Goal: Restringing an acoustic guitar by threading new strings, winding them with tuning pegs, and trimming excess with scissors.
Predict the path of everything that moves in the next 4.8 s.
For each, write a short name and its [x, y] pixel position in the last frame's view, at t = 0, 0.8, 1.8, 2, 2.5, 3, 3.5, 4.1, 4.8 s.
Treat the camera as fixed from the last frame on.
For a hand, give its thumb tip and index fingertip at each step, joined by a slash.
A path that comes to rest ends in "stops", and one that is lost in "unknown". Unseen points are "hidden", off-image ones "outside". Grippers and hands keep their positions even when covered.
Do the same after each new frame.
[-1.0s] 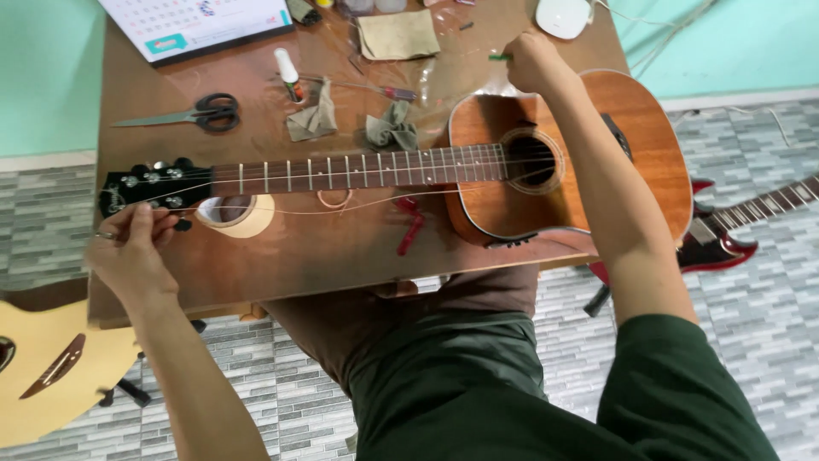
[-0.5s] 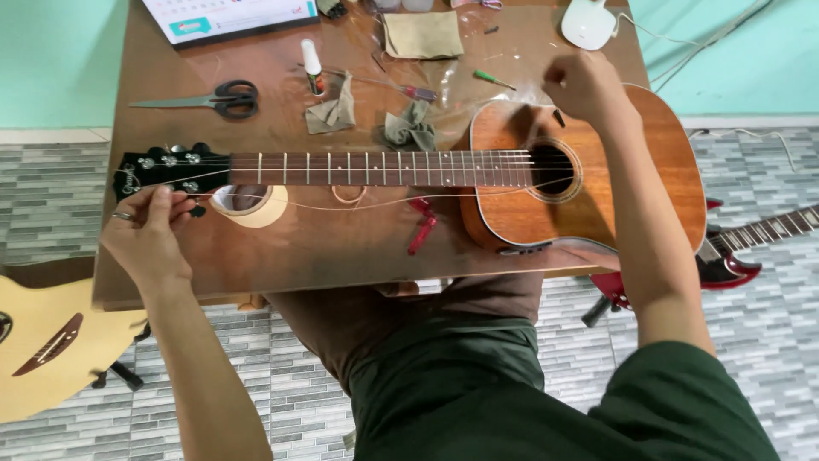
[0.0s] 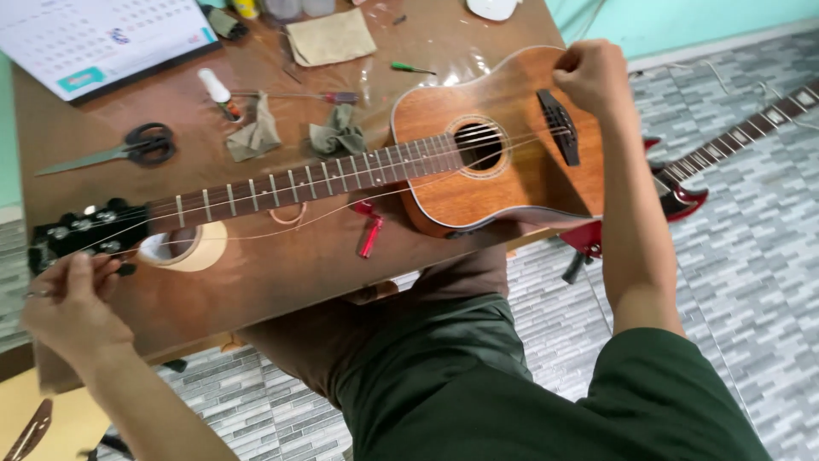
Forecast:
thin metal guitar string: [328, 214] [329, 212] hidden hidden [407, 333] [370, 324] [378, 329] [336, 255] [280, 158]
left hand: [80, 255]/[85, 253] [83, 256]/[75, 257] [61, 273]/[59, 258] [70, 264]/[73, 251] [80, 260]/[80, 249] [86, 259]/[85, 250] [92, 254]/[87, 254] [88, 251]/[84, 255] [97, 246]/[95, 249]
right hand: [563, 75]/[555, 73] [581, 106]/[593, 115] [100, 232]/[104, 242] [105, 225]/[114, 237] [105, 226]/[110, 237] [109, 249]/[103, 260] [109, 242]/[109, 244] [112, 242]/[112, 234] [515, 155]/[510, 151]

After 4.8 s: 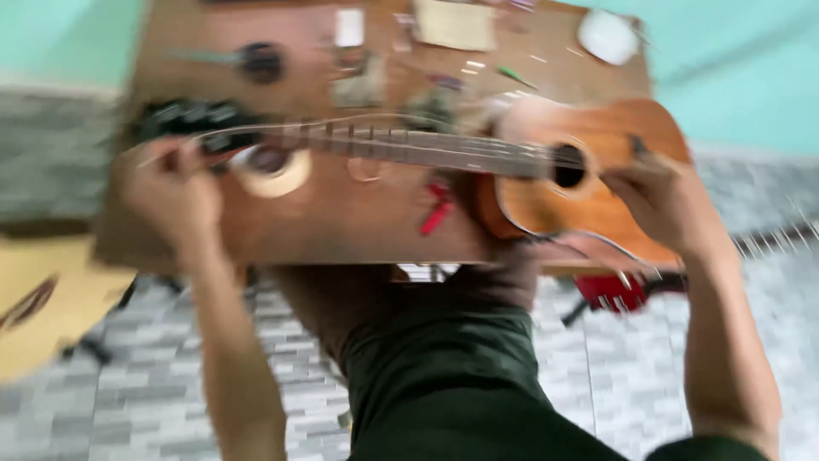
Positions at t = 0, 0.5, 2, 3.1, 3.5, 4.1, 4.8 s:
thin metal guitar string: [397, 117] [433, 155] [415, 157] [407, 161] stops
small black bridge pin: hidden hidden hidden [655, 174] [675, 174] [660, 184] [650, 179]
left hand: [189, 146]/[187, 148] [177, 153]/[179, 155] stops
right hand: [612, 182]/[606, 177] [689, 201]/[669, 193] [651, 180]/[646, 179] [661, 177]/[653, 170] [679, 177]/[673, 170] [670, 172]/[667, 189] [656, 170]/[657, 183]

